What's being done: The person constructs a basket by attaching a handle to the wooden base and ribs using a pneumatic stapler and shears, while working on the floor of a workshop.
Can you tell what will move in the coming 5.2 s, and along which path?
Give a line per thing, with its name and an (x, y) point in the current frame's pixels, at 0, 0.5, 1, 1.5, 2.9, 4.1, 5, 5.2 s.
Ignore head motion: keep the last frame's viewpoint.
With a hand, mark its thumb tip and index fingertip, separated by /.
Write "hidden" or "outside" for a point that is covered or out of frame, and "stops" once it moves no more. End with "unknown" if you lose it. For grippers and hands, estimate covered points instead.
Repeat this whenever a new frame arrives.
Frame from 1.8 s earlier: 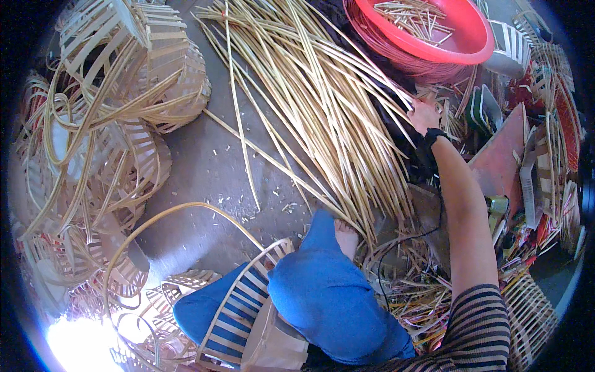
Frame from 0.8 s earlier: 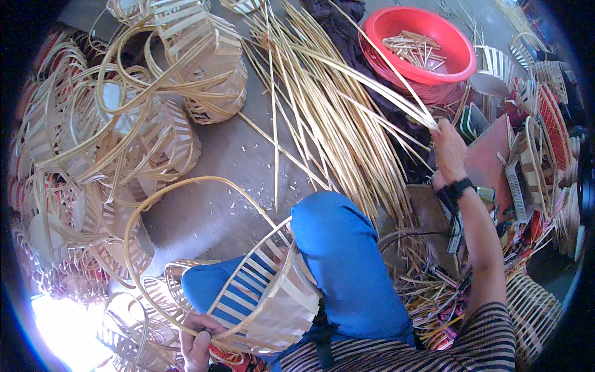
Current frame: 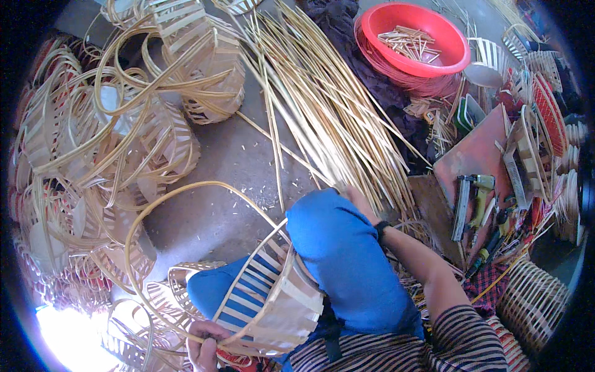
oval slatted bamboo basket with handle: (271, 299) (271, 287) (272, 283) (270, 279) (269, 297) (264, 297) (289, 279) (303, 266)
long bamboo handle strip: hidden hidden hidden hidden (345, 74) (372, 140) (203, 217) (214, 206)
left hand: (222, 352)/(225, 343) (209, 334)/(213, 328) (212, 332)/(216, 326) (211, 316)/(214, 310) (209, 332)/(211, 320) (196, 305)/(198, 295) (265, 239)/(277, 232) (278, 248)/(255, 215)
right hand: (347, 188)/(351, 187) (334, 165)/(346, 157) (328, 155)/(330, 156) (350, 122)/(358, 118) (398, 177)/(406, 159) (404, 204)/(398, 204) (338, 301)/(331, 304) (327, 294)/(319, 290)

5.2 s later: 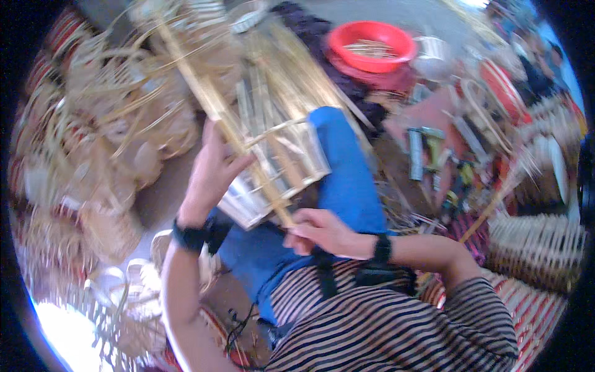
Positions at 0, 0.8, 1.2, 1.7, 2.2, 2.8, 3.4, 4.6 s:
oval slatted bamboo basket with handle: (272, 172) (280, 188) (283, 188) (286, 189) (291, 190) (286, 205) (289, 201) (271, 207)
long bamboo handle strip: (216, 112) (199, 122) (222, 130) (234, 134) (242, 138) (250, 118) (247, 117) (161, 111)
yellow-green pneumatic stapler with black grip: (461, 184) (460, 173) (450, 166) (356, 229) (354, 228) (338, 181) (360, 180) (434, 176)
left hand: (254, 148)/(241, 125) (284, 215)/(256, 151) (293, 199)/(262, 134) (300, 193)/(265, 128) (304, 193)/(270, 127) (259, 110)/(279, 107) (254, 115)/(273, 108) (295, 183)/(305, 181)
right hand: (294, 208)/(288, 211) (456, 175)/(458, 174) (449, 165)/(449, 164) (378, 241)/(355, 209) (366, 238)/(355, 221) (362, 191)/(350, 168) (375, 193)/(362, 170) (445, 167)/(427, 162)

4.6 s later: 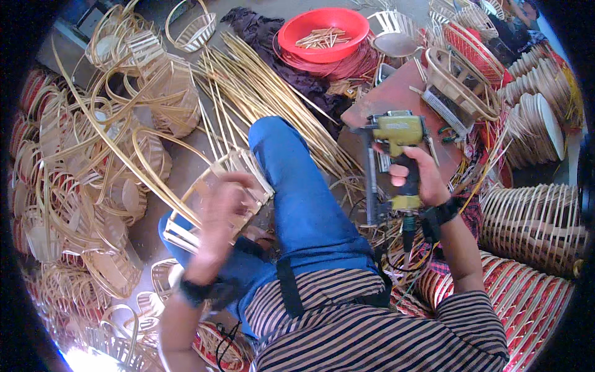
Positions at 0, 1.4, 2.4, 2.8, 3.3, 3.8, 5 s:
yellow-green pneumatic stapler with black grip: (392, 153) (348, 144) (354, 160) (358, 157) (374, 147) stops
strip of metal staples: hidden hidden hidden (436, 118) (385, 125) (377, 122) hidden
left hand: (234, 179)/(249, 176) (352, 177)/(358, 177) (366, 199)/(365, 194) (371, 192)/(371, 189) (387, 183)/(385, 186) (392, 182)/(393, 190) (348, 154)/(357, 173)
right hand: (412, 142)/(392, 139) (438, 112)/(437, 112) (469, 124)/(471, 122) (451, 120)/(454, 118) (399, 125)/(403, 118) (379, 126)/(393, 111) (389, 112)/(372, 130)

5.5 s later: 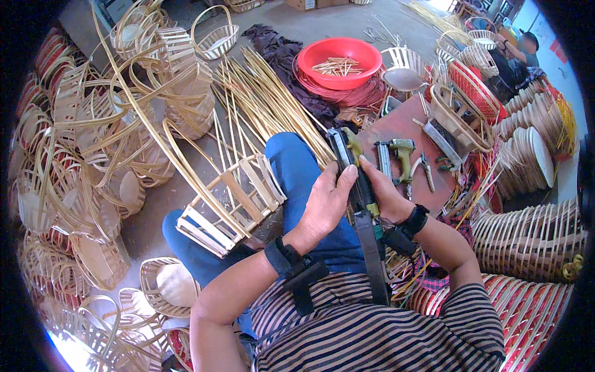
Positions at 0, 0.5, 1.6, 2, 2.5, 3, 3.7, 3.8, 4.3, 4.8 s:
oval slatted bamboo basket with handle: (232, 205) (232, 205) (232, 205) (232, 205) (232, 205) (232, 205) (259, 219) (259, 218) (261, 217) (251, 215)
long bamboo handle strip: (149, 126) (149, 126) (149, 126) (149, 126) (149, 126) (149, 126) (217, 133) (217, 133) (227, 133) (159, 143)
yellow-green pneumatic stapler with black grip: (351, 172) (356, 174) (368, 169) (366, 159) (341, 176) (353, 168) (291, 218) (288, 219) (291, 217) (403, 181)
left hand: (357, 159)/(356, 169) (358, 170)/(350, 174) (368, 234)/(361, 189) (378, 261)/(392, 223) (383, 219)/(338, 157) (260, 172)/(248, 149) (247, 142)/(266, 152) (248, 143)/(266, 153) (248, 139)/(267, 152) (174, 145)/(170, 101)
right hand: (368, 149)/(350, 165) (368, 149)/(353, 167) (374, 140)/(355, 155) (367, 132)/(351, 150) (357, 147)/(343, 167) (371, 164)/(364, 158) (332, 218)/(322, 202) (330, 214)/(320, 196) (332, 213)/(320, 196) (413, 191)/(414, 170)

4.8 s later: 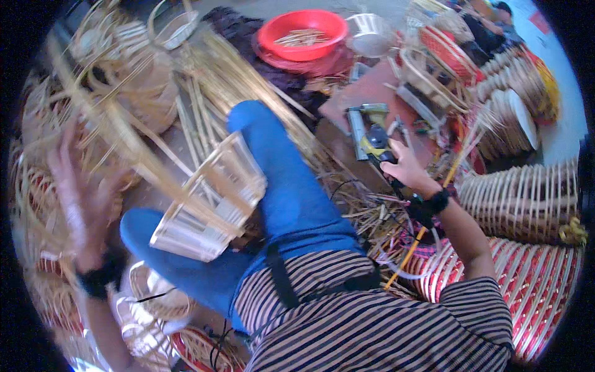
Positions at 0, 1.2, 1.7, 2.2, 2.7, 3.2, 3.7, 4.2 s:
oval slatted bamboo basket with handle: (212, 198) (214, 128) (219, 128) (233, 110) (194, 139) (219, 206) (226, 194) (222, 199)
long bamboo handle strip: (116, 139) (88, 166) (90, 197) (94, 216) (92, 133) (86, 137) (103, 71) (91, 167)
yellow-green pneumatic stapler with black grip: (377, 149) (430, 153) stops
olive nail gun with silver magazine: (363, 123) (378, 130) (322, 140) (214, 161) (288, 106) (361, 128) (385, 113) (385, 113)
left hand: (131, 139)/(121, 97) (107, 144)/(120, 105) (148, 119)/(143, 111) (156, 126)/(141, 127) (110, 122)/(105, 111) (162, 127)/(162, 126) (195, 93)/(188, 82) (99, 164)/(83, 168)
right hand: (394, 159)/(393, 138) (384, 125)/(391, 119) (332, 145)/(320, 135) (243, 177)/(226, 144) (302, 120)/(285, 114) (372, 122)/(373, 123) (206, 107)/(221, 106) (206, 119)/(223, 118)

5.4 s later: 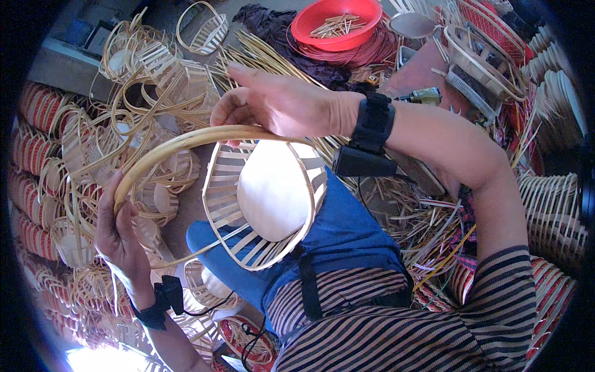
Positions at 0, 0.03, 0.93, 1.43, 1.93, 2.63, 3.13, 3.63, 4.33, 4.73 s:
oval slatted bamboo basket with handle: (265, 197) (266, 197) (262, 191) (264, 192) (235, 204) (246, 214) (239, 217) (229, 221) (226, 224) (235, 219)
long bamboo handle strip: (158, 153) (159, 153) (144, 200) (141, 202) (134, 114) (166, 151) (162, 176) (165, 174) (150, 196) (178, 155)
left hand: (124, 195)/(120, 168) (124, 194)/(120, 167) (111, 215)/(108, 201) (99, 222)/(98, 209) (121, 133)/(119, 119) (200, 131)/(196, 111) (161, 181)/(145, 158) (170, 181)/(154, 155) (144, 235)/(142, 231) (179, 164)/(169, 137)
right hand: (237, 56)/(224, 120) (241, 55)/(226, 118) (288, 65)/(259, 106) (323, 158)/(316, 154) (309, 121)/(312, 115) (221, 130)/(234, 106) (220, 116)/(244, 100) (212, 139)/(210, 100) (205, 124)/(226, 94) (198, 141)/(214, 108)

